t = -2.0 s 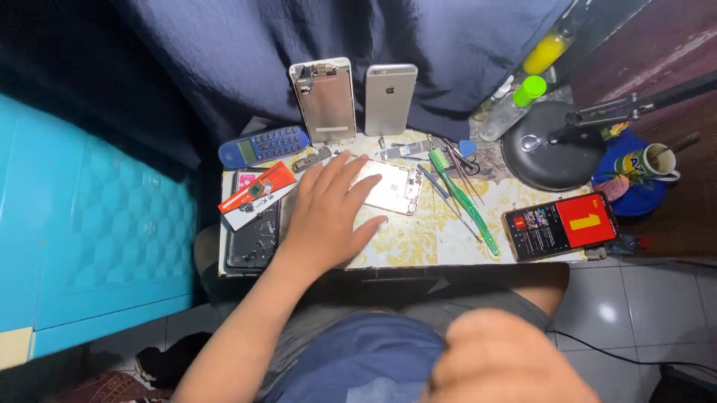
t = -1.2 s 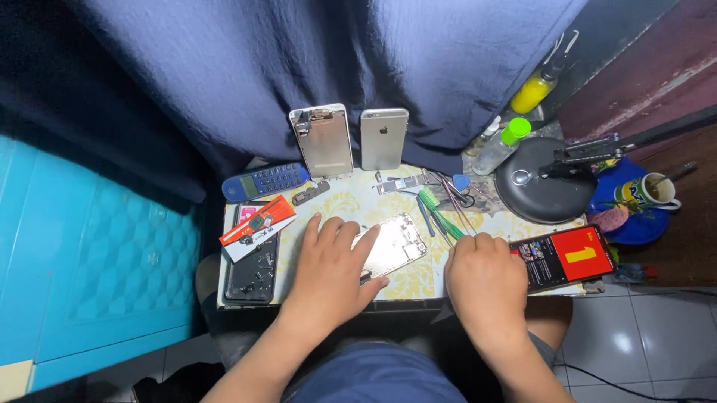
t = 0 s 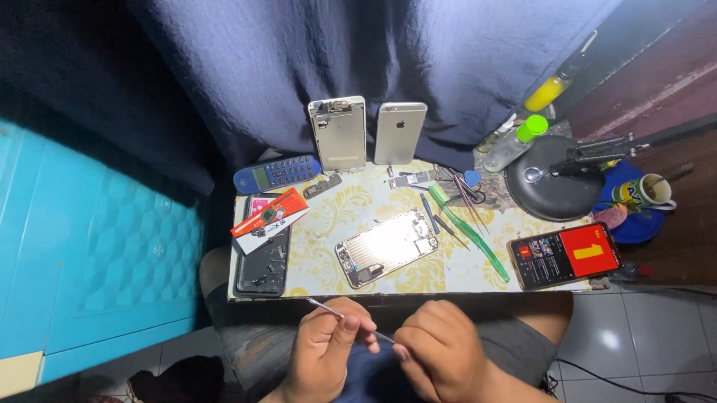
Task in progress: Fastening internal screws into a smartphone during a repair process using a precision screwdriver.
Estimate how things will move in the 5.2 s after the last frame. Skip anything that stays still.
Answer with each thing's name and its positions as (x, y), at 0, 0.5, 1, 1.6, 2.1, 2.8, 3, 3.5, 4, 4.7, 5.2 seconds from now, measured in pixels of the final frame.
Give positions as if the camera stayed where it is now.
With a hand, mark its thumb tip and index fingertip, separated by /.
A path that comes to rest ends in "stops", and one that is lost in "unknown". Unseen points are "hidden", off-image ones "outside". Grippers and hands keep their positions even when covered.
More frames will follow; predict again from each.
thin metal precision tool: (356, 324) (363, 315) (373, 313) (419, 296) (424, 265) (418, 248) stops
left hand: (355, 315)/(378, 329) (353, 304)/(374, 319) (365, 302)/(385, 317) (410, 279)/(422, 279) (406, 273)/(398, 272) (391, 265)/(387, 244) (389, 265)/(387, 244) (388, 265)/(387, 241) stops
right hand: (398, 350)/(402, 345) (390, 341)/(394, 344) (397, 340)/(405, 350) (436, 309)/(434, 298) (427, 276)/(429, 272) (420, 255)/(420, 254) (418, 254)/(419, 254) (418, 256)/(422, 252) (418, 250)/(421, 251) stops

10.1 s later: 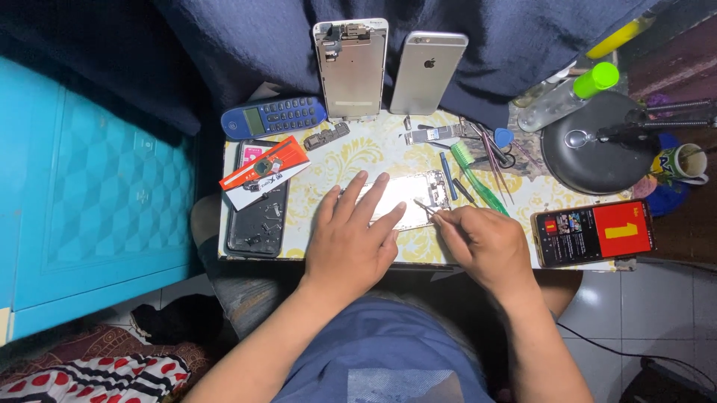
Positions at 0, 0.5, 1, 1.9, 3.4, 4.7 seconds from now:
left hand: (392, 230)/(403, 209) (392, 231)/(402, 210) (388, 230)/(399, 211) (376, 228)/(399, 209) stops

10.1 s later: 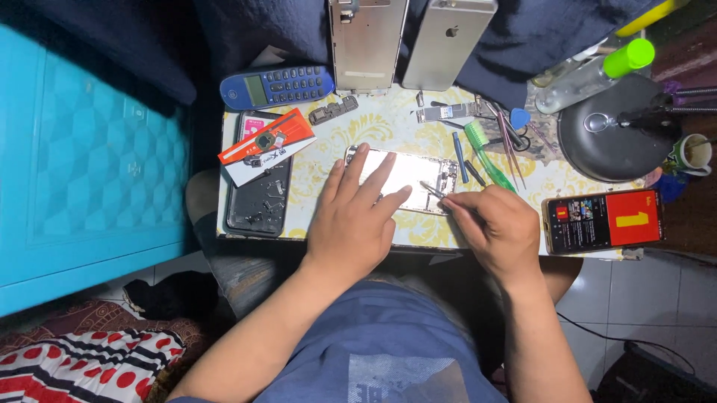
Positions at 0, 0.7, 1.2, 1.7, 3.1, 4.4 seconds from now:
right hand: (452, 203)/(448, 196) (453, 200)/(449, 197) (452, 199)/(449, 197) (452, 200)/(451, 200) (443, 215)/(442, 211) (447, 214)/(445, 209)

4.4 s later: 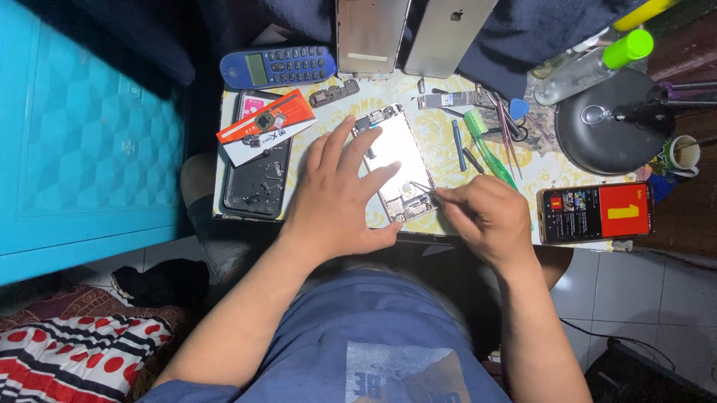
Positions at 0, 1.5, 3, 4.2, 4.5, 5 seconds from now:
opened silver smartphone chassis: (394, 165) (395, 165) (421, 163) stops
thin metal precision tool: (435, 193) (435, 193) (456, 189) stops
left hand: (396, 224)/(396, 172) (397, 223)/(397, 171) (420, 196)/(421, 161) stops
right hand: (443, 200)/(441, 195) (446, 202)/(443, 197) (458, 195)/(462, 193) stops

